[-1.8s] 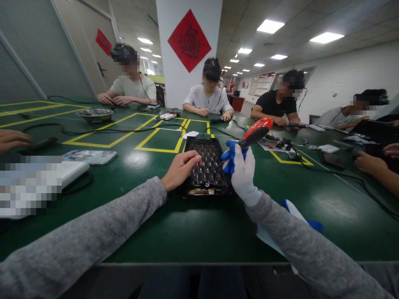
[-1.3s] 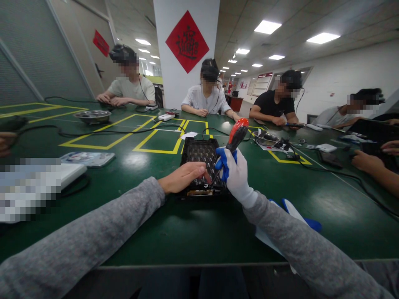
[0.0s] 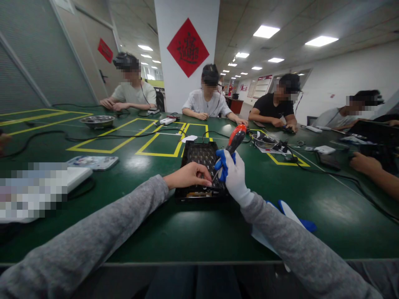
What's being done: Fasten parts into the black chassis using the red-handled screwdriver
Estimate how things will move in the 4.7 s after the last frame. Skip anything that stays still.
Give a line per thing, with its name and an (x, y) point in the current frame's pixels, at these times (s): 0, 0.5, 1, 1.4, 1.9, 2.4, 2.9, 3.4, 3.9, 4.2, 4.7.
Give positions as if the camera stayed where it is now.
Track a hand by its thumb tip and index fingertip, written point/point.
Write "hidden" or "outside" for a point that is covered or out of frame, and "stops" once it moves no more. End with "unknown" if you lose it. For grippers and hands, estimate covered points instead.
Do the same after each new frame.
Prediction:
red-handled screwdriver: (231, 149) (229, 147) (227, 149) (225, 148) (220, 147) stops
right hand: (226, 151)/(220, 155) (224, 150)/(219, 150) (222, 151)/(220, 151) (221, 151)/(217, 149) (219, 152)/(214, 149) (217, 154)/(212, 152) stops

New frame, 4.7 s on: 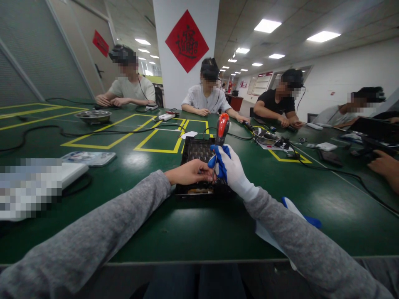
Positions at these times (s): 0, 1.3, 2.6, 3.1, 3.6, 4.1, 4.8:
red-handled screwdriver: (220, 142) (220, 142) (220, 142) (220, 142) (221, 142) (223, 142) (166, 130)
left hand: (214, 181)/(214, 183) (214, 180)/(213, 182) (214, 180)/(212, 180) (214, 180)/(212, 181) (214, 180)/(214, 181) (214, 177)/(215, 182) (166, 143)/(168, 154)
right hand: (220, 146)/(215, 149) (221, 146)/(214, 148) (220, 146)/(215, 147) (221, 146)/(216, 147) (221, 146)/(216, 147) (220, 145)/(215, 147) (230, 141)/(224, 153)

